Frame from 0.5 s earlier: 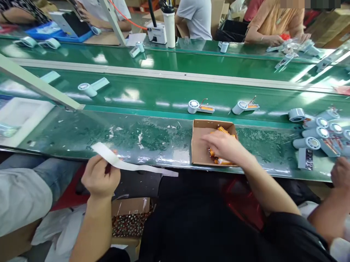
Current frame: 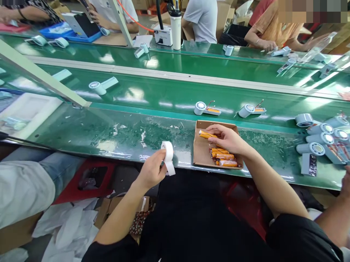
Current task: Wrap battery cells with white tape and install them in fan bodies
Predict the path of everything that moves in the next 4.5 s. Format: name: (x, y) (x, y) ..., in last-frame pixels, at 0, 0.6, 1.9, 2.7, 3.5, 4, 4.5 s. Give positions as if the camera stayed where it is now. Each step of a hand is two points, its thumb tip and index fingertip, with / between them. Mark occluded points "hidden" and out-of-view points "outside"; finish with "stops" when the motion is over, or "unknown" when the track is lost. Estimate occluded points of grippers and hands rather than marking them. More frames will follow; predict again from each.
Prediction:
white tape roll: (167, 151) (179, 151) (187, 158) (155, 135) stops
orange battery cell: (207, 135) (198, 154) (203, 150) hidden hidden (196, 98) (197, 109)
light blue fan body: (206, 109) (206, 109) (206, 109) (206, 109) (179, 100) (192, 96) hidden
left hand: (167, 161)/(172, 154) (191, 159)/(183, 155) (186, 166)/(194, 162) (142, 122)/(140, 117) (183, 104)/(187, 107) (191, 101)/(193, 100) (198, 101)/(199, 101)
right hand: (207, 140)/(203, 133) (199, 162)/(196, 147) (199, 152)/(198, 145) unknown

